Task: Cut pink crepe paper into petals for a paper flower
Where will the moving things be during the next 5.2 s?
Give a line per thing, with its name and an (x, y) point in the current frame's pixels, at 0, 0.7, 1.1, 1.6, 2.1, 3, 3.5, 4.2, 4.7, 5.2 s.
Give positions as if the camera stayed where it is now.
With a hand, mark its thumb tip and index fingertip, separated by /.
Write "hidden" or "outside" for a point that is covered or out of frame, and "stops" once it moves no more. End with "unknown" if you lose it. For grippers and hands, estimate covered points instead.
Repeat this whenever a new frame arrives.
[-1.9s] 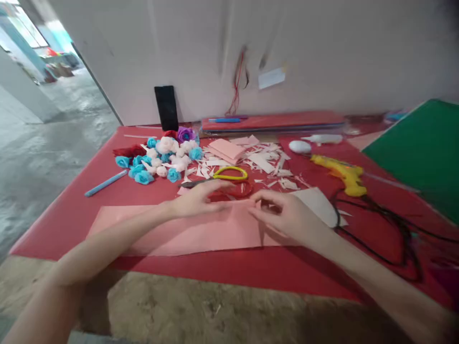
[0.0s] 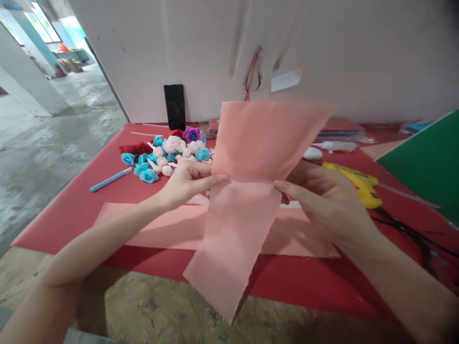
pink crepe paper strip: (242, 201) (236, 225) (229, 221) (232, 235) (232, 235) (236, 234) (252, 231) (212, 190) (208, 191) (217, 197)
left hand: (230, 177)/(219, 191) (216, 176)/(230, 179) (212, 165)/(227, 177) (247, 223)/(269, 191) (233, 202)/(241, 205) (183, 220)/(205, 218) (237, 275)/(239, 220) (193, 203)/(215, 201) (186, 209)/(204, 198) unknown
right hand: (272, 181)/(267, 174) (289, 188)/(277, 186) (279, 193)/(267, 190) (283, 194)/(258, 194) (269, 213)/(264, 180) (254, 250)/(241, 248) (252, 249)/(242, 243) (236, 247)/(224, 238) (210, 251)/(203, 228) (206, 261)/(199, 233)

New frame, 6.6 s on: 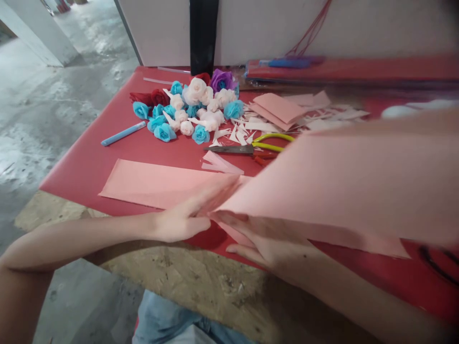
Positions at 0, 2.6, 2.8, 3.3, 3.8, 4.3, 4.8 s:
pink crepe paper strip: (301, 191) (279, 236) (285, 234) (297, 250) (299, 252) (296, 251) (289, 239)
left hand: (218, 220)/(243, 177) (243, 253)/(250, 210) (241, 251)/(252, 210) (241, 238)/(251, 205) (245, 247)/(254, 205) stops
right hand: (229, 244)/(219, 213) (296, 280)/(258, 266) (273, 247)/(247, 237) (294, 199)/(277, 202) (293, 201)/(275, 204) (294, 200)/(277, 206) (277, 251)/(253, 238)

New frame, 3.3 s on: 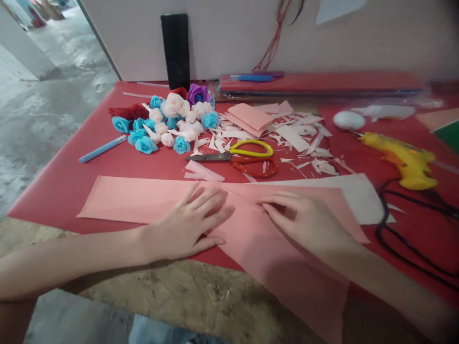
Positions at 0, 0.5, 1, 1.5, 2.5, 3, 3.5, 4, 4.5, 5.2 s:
pink crepe paper strip: (276, 248) (278, 250) (275, 250) (268, 239) (267, 232) (263, 231) (261, 233) (249, 230) (255, 244) (245, 247)
pink crepe paper strip: (219, 203) (219, 203) (219, 203) (219, 203) (219, 203) (214, 208) (212, 209) (219, 199) (210, 196) (210, 196)
left hand: (225, 243)/(234, 210) (229, 252)/(236, 209) (231, 251)/(236, 209) (230, 251)/(235, 209) (227, 252)/(220, 201) (215, 269)/(214, 212) (204, 309)/(203, 243) (197, 198)/(205, 188) (204, 195)/(217, 171) (214, 181)/(215, 189)
right hand: (270, 200)/(256, 204) (269, 202)/(255, 207) (270, 201)/(257, 208) (257, 252)/(237, 242) (250, 251)/(233, 238) (250, 250)/(233, 238) (251, 251)/(232, 238) (240, 255)/(226, 231) (257, 219)/(236, 202) (221, 174)/(223, 178)

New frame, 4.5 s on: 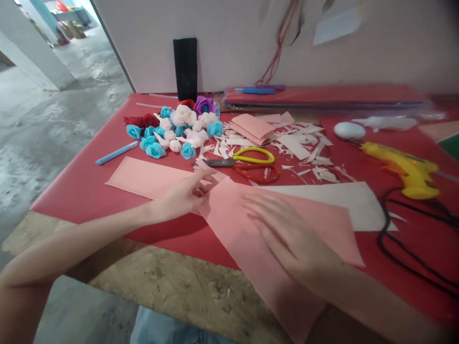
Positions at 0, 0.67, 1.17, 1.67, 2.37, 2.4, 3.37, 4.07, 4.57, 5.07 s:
pink crepe paper strip: (255, 244) (245, 245) (245, 244) (245, 199) (240, 208) (236, 205) (235, 232) (211, 218) (222, 203) (231, 206)
left hand: (208, 197)/(221, 176) (218, 184)/(218, 192) (225, 182)/(227, 185) (227, 170)/(230, 172) (226, 223)/(240, 212) (228, 229)/(242, 216) (223, 239)/(235, 233) (222, 200)/(215, 202) (220, 194)/(211, 199) (218, 196)/(217, 201)
right hand: (257, 220)/(238, 205) (224, 177)/(225, 181) (227, 175)/(232, 181) unknown

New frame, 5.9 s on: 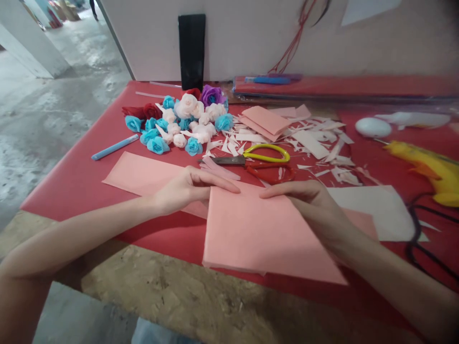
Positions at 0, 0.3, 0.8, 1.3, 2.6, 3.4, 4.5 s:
pink crepe paper strip: (255, 229) (244, 228) (240, 230) (243, 233) (238, 232) (243, 230) (234, 223)
left hand: (223, 192)/(238, 193) (207, 193)/(234, 193) (204, 180)/(209, 194) (245, 247)/(248, 210) (239, 236)/(238, 200) (238, 235)/(243, 203) (218, 228)/(211, 193)
right hand: (268, 199)/(260, 198) (272, 199)/(257, 200) (256, 193)/(250, 202) (254, 193)/(251, 205) (246, 227)/(241, 199) (238, 235)/(257, 197) (238, 244)/(251, 200)

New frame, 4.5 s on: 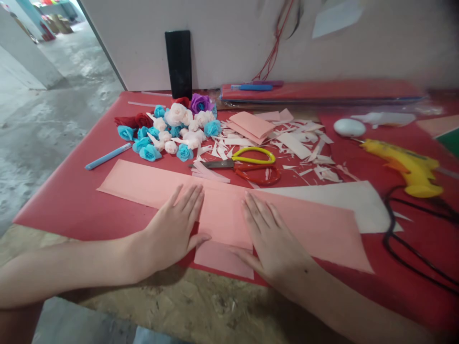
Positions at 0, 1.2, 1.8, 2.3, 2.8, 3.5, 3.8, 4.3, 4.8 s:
pink crepe paper strip: (224, 225) (226, 230) (236, 213) (241, 198) (241, 212) (235, 229) (232, 194) (221, 201) (221, 201)
left hand: (209, 230)/(202, 196) (226, 225)/(226, 184) (224, 221)/(218, 219) (223, 214)/(226, 213) (218, 210)/(227, 208) (219, 206)/(225, 206) (208, 192)/(214, 183) (214, 228)/(220, 229) (203, 239)/(218, 230)
right hand: (229, 244)/(240, 202) (244, 209)/(239, 191) (242, 223)/(243, 232) (250, 210)/(246, 212) unknown

